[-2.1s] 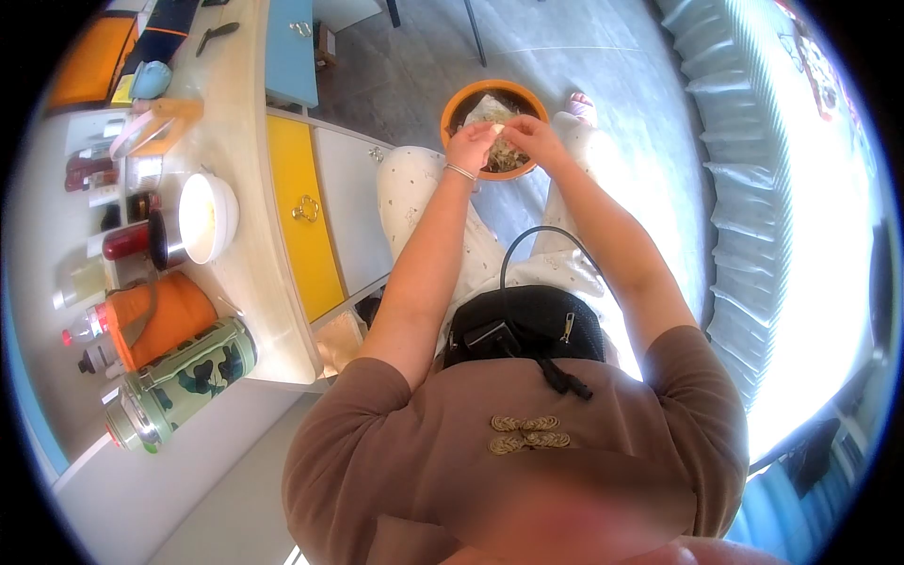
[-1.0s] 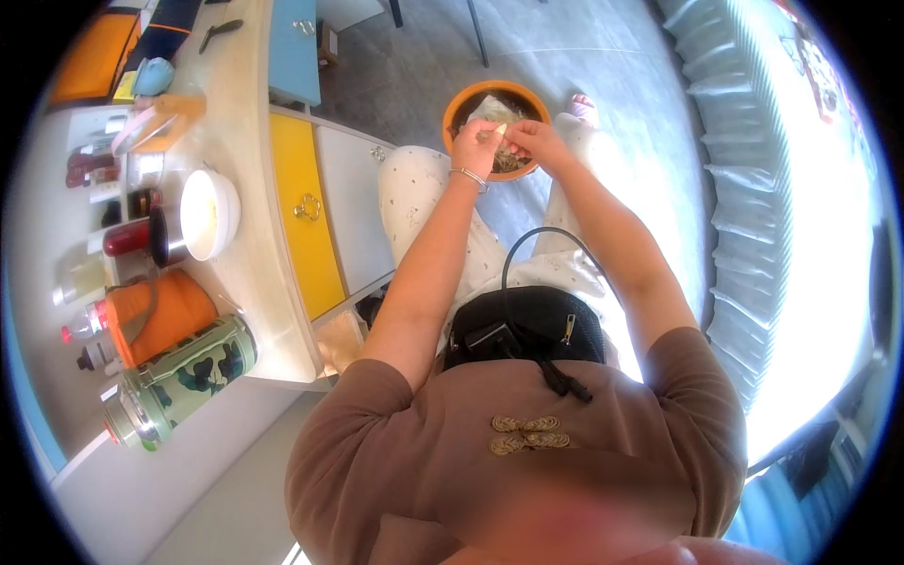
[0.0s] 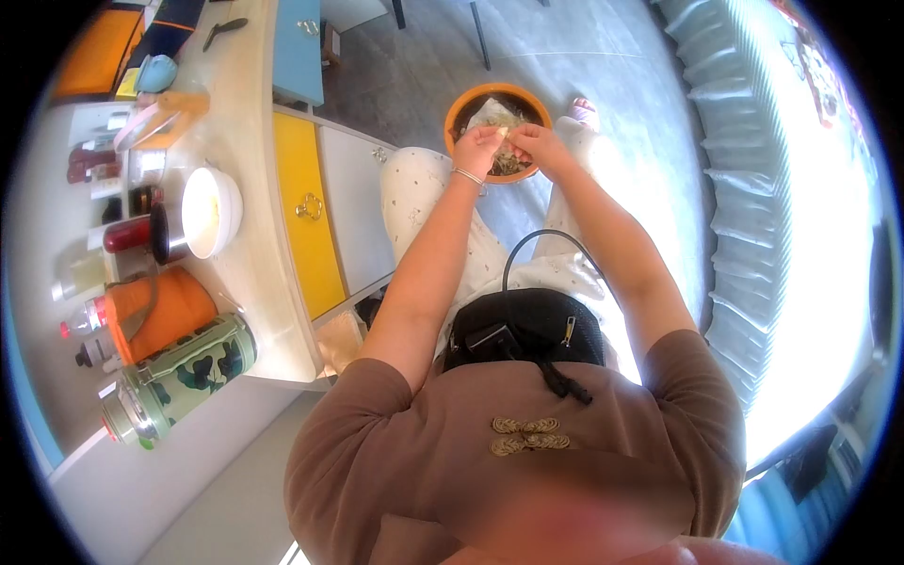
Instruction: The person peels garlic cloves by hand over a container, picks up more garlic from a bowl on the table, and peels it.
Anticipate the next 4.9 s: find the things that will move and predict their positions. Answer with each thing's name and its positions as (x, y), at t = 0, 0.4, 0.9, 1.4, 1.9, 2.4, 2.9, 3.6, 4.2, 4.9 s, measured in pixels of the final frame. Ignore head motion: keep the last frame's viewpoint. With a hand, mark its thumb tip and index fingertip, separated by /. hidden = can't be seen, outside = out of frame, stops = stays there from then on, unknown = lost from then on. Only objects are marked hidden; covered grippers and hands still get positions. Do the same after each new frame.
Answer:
left hand: (502, 132)/(499, 131) (495, 130)/(499, 134) (498, 134)/(500, 139) (494, 135)/(501, 134) (497, 137)/(504, 135) (493, 136)/(501, 136) (496, 137)/(502, 148) (492, 130)/(502, 142) (483, 124)/(492, 123) (501, 131)/(505, 140)
right hand: (512, 135)/(509, 141) (513, 133)/(509, 133) (512, 138)/(511, 133) (524, 130)/(518, 128) (505, 136)/(502, 135) (506, 137)/(506, 134) (511, 135)/(507, 134) (511, 131)/(509, 132) (494, 148)/(489, 133) (504, 137)/(504, 134)

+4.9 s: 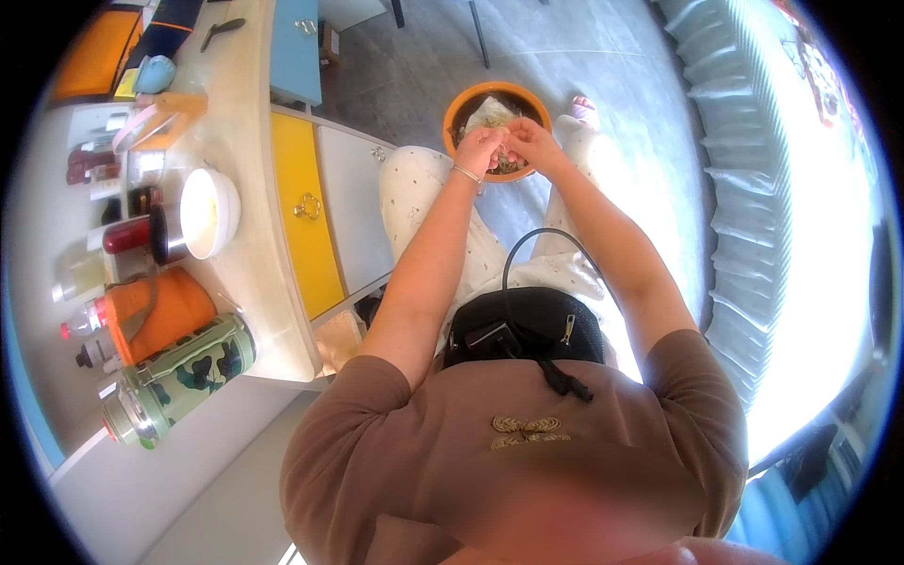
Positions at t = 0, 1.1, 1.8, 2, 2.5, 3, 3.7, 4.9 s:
left hand: (500, 130)/(504, 139) (175, 226)/(167, 213) unknown

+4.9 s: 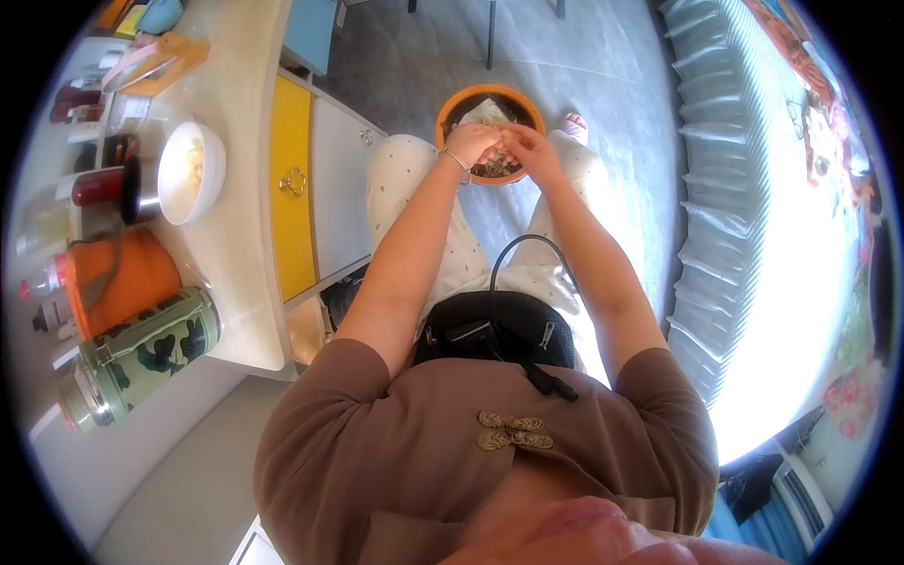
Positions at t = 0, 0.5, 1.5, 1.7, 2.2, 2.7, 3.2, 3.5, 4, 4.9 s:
left hand: (500, 131)/(501, 143) (501, 140)/(497, 148) (479, 133)/(477, 135) (481, 129)/(479, 131) (497, 129)/(492, 130) (498, 137)/(492, 137) (495, 136)/(490, 136) (498, 139)/(494, 141) (487, 139)/(481, 144) (486, 143)/(481, 142)
right hand: (506, 139)/(500, 128) (503, 145)/(496, 134) (519, 129)/(505, 122) (517, 131)/(507, 122) (515, 131)/(509, 127) (507, 140)/(505, 133) (500, 147)/(498, 136) (508, 140)/(505, 131) (525, 128)/(509, 125) (519, 130)/(509, 124)

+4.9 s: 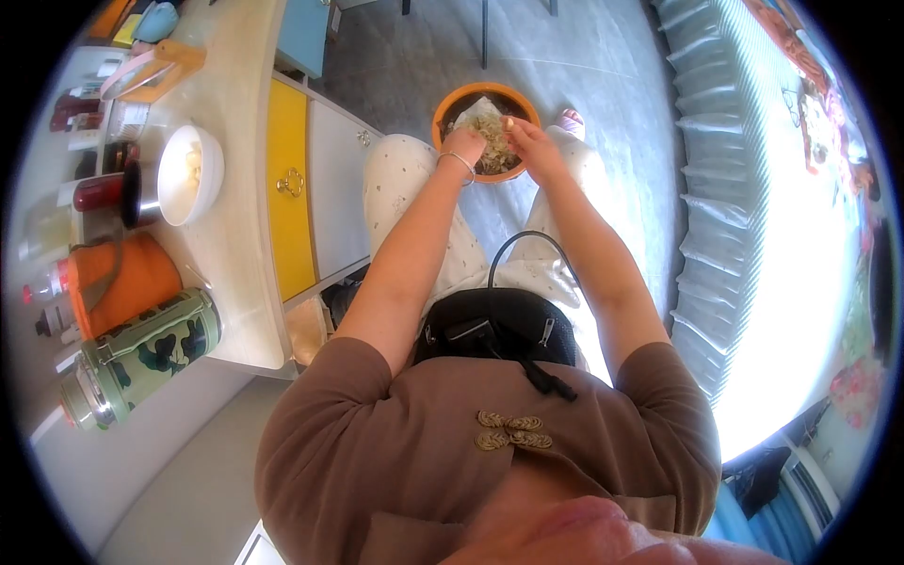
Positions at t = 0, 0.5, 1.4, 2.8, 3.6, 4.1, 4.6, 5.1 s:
left hand: (482, 140)/(477, 139) (498, 131)/(496, 134) (495, 133)/(495, 140) (503, 142)/(502, 137) (496, 150)/(495, 130) (501, 131)/(493, 127) (500, 132)/(494, 129) (497, 136)/(489, 135)

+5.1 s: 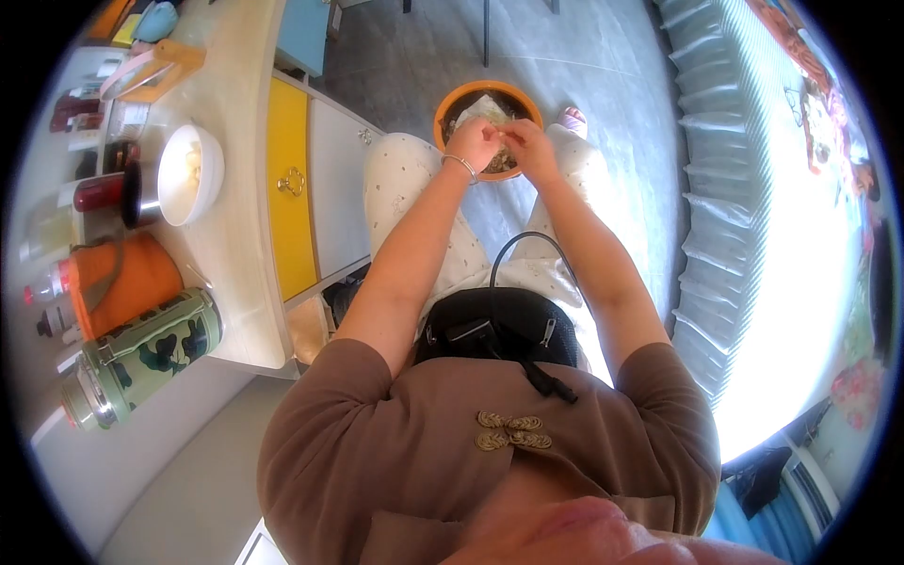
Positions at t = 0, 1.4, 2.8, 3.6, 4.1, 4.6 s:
right hand: (506, 138)/(503, 129) (512, 127)/(508, 115) (514, 123)/(504, 122) (519, 122)/(513, 127) (507, 128)/(506, 131) (507, 128)/(506, 130)

